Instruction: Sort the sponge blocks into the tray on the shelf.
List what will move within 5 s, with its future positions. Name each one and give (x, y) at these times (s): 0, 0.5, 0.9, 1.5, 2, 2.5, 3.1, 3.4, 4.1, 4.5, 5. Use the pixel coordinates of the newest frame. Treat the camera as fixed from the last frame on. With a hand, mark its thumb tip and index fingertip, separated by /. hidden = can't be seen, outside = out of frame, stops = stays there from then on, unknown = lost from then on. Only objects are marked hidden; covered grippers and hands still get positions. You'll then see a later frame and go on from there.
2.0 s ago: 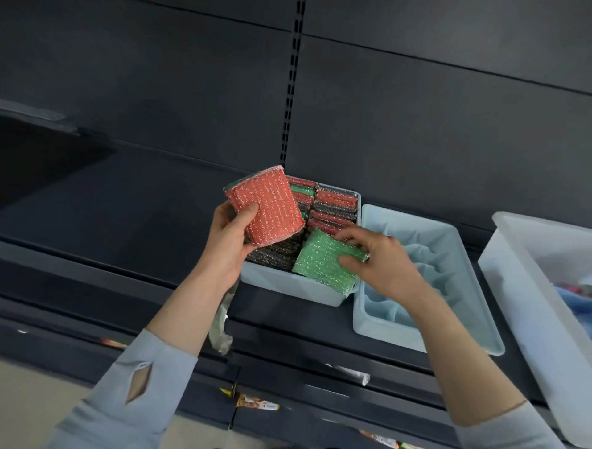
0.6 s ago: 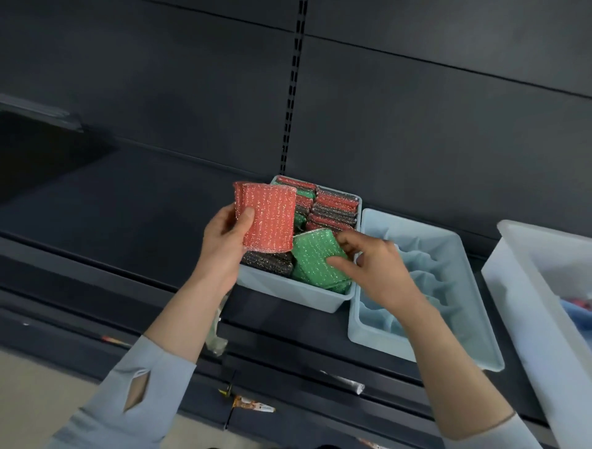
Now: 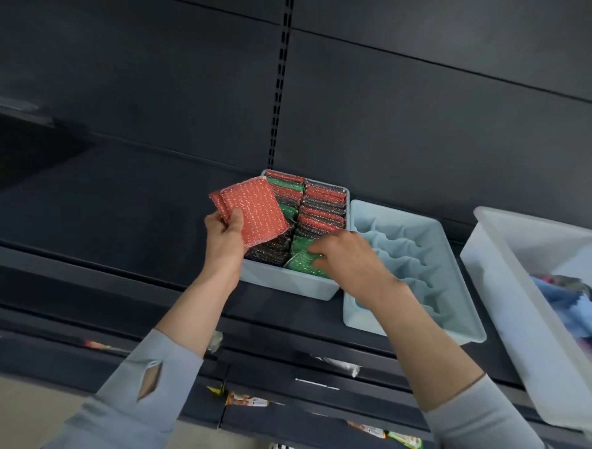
red sponge pad: (256, 211) (266, 208) (277, 216) (243, 244) (269, 257) stops
red sponge pad: (218, 203) (231, 194) (211, 198) (204, 196) (228, 194) (324, 203) (327, 193) (327, 195) (268, 209) (265, 213) (263, 213)
left hand: (235, 208)/(232, 209) (256, 206)/(245, 204) (196, 196)/(196, 197) (191, 198)/(188, 189) (216, 193)/(216, 187) (270, 247)/(265, 242) (272, 237)/(273, 223) (273, 233)/(272, 223) (264, 233)/(270, 229) (264, 233)/(270, 231) (263, 234)/(272, 235)
right hand: (312, 260)/(316, 262) (289, 222)/(297, 209) (287, 220)/(291, 212) (253, 252)/(255, 237) (250, 216)/(256, 213) (326, 222)/(330, 224) (324, 208)/(333, 211) (329, 210)/(335, 211) (273, 216)/(273, 199) (273, 222)/(275, 210) (271, 224)/(279, 212)

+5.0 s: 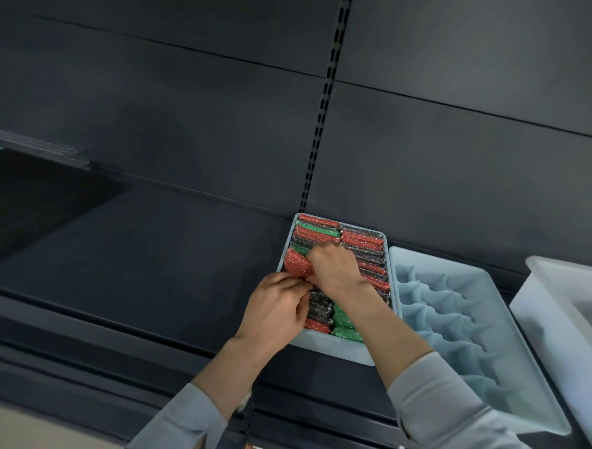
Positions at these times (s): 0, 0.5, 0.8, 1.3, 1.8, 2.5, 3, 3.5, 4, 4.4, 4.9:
red sponge pad: (299, 264) (298, 264) (316, 247) (372, 246) (382, 268) (360, 288) (351, 294) (345, 286) (347, 286) (352, 292) (352, 290)
left hand: (304, 294)/(310, 292) (305, 293)/(312, 289) (305, 293)/(310, 288) (320, 295)/(312, 298) (368, 316)/(352, 299) (352, 305)/(339, 302) (347, 302)/(334, 312) (347, 305)/(339, 301) stops
right hand: (307, 277)/(316, 263) (305, 280)/(318, 272) (314, 257)/(325, 248) (375, 252)/(384, 245) (388, 273)/(402, 264) (375, 291)/(365, 275) (360, 293)/(347, 289) (350, 291)/(356, 301) (355, 301)/(353, 294) (380, 289)/(367, 283) (349, 282)/(342, 283)

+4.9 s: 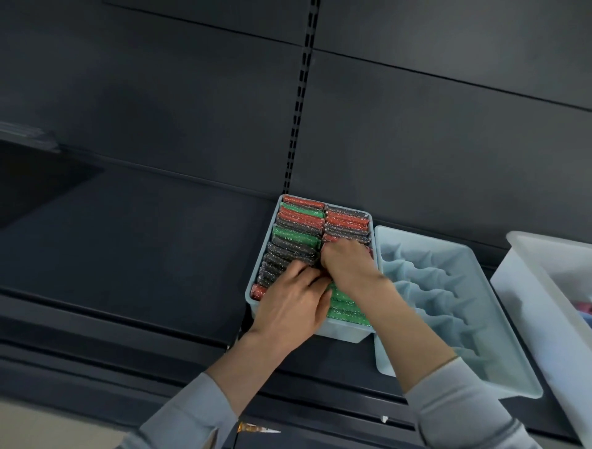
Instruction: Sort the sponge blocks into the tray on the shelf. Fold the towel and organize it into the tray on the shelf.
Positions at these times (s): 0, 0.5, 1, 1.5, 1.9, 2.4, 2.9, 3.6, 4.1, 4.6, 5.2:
left hand: (328, 285)/(324, 281) (329, 288)/(326, 279) (329, 287)/(325, 280) (325, 283)/(323, 275) (461, 288)/(468, 274) outside outside outside outside outside outside
right hand: (332, 261)/(326, 262) (363, 271)/(350, 271) (343, 260)/(334, 260) (396, 279)/(379, 265) outside outside outside outside outside outside outside

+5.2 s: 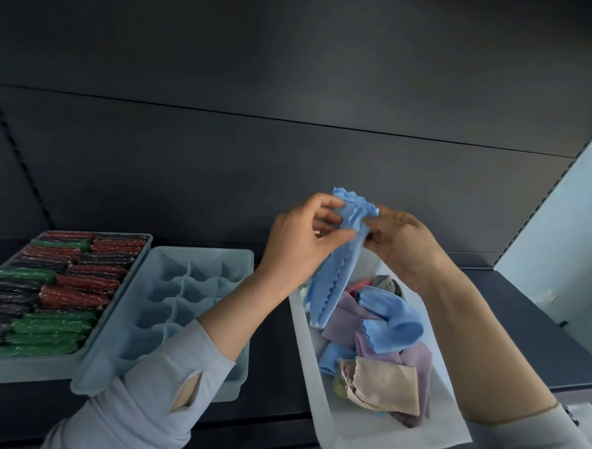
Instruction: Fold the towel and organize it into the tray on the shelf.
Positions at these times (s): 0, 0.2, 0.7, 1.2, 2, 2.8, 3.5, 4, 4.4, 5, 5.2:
light blue cloth: (337, 260) (331, 255) (332, 260) (346, 230) (343, 254) (304, 235) (244, 234) (156, 256) (166, 245) (162, 265) (161, 266)
left hand: (353, 232)/(343, 207) (354, 220)/(341, 208) (347, 211)/(355, 201) (345, 220)/(347, 202) (320, 225)/(334, 220) (301, 233)/(309, 232) (245, 240)/(240, 221) (158, 247)/(165, 248) (142, 256)/(151, 234) (135, 273)/(149, 253) (135, 275)/(147, 256)
right hand: (362, 223)/(342, 218) (357, 217)/(334, 213) (359, 198)/(335, 207) (379, 174)/(366, 174) (357, 237)/(354, 240) (317, 246)/(311, 231) (260, 241)/(268, 230) (195, 256)/(177, 256) (177, 251)/(179, 245) (169, 272)/(168, 261) (170, 272)/(174, 265)

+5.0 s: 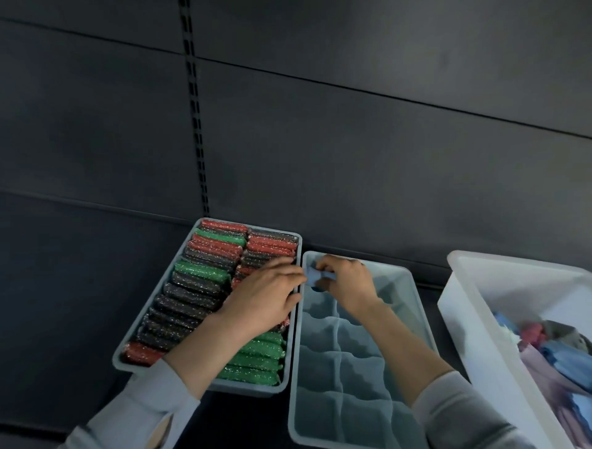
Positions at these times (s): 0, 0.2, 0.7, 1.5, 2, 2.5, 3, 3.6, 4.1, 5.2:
pale green cloth: (513, 348) (513, 348) (513, 348) (566, 326) outside outside outside (548, 328) (542, 325) (478, 291)
left hand: (309, 290)/(316, 265) (309, 292)/(313, 268) (332, 301)/(339, 282) (535, 332)/(521, 286) outside outside (591, 223)/outside (540, 233)/(544, 236) (533, 234)/(541, 244) (465, 270)/(468, 251)
right hand: (318, 281)/(317, 268) (319, 281)/(322, 273) (390, 276)/(381, 260) (560, 305)/(566, 304) outside outside outside (573, 234)/(580, 228) (568, 226)/(573, 217) (530, 203)/(505, 217)

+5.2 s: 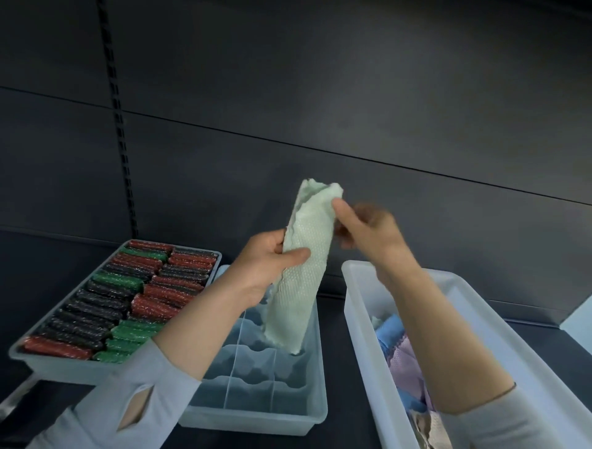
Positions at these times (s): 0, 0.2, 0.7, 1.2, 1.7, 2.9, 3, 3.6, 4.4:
pale green cloth: (303, 264) (283, 291) (304, 253) (285, 243) (288, 232) (244, 252) (250, 255) (261, 294) hidden
left hand: (307, 255)/(311, 242) (298, 255)/(302, 245) (282, 222)/(296, 217) (286, 243)/(291, 233) (280, 262)/(293, 226) (238, 251)/(240, 233) (230, 253)/(231, 234) (222, 278)/(228, 260) (316, 291)/(323, 273)
right hand: (332, 202)/(336, 218) (302, 263)/(301, 273) (328, 238)/(310, 243) (309, 268)/(289, 230) (298, 245)/(300, 243) (247, 263)/(244, 254) (256, 266)/(254, 260) (278, 290)/(272, 287) (401, 306)/(388, 293)

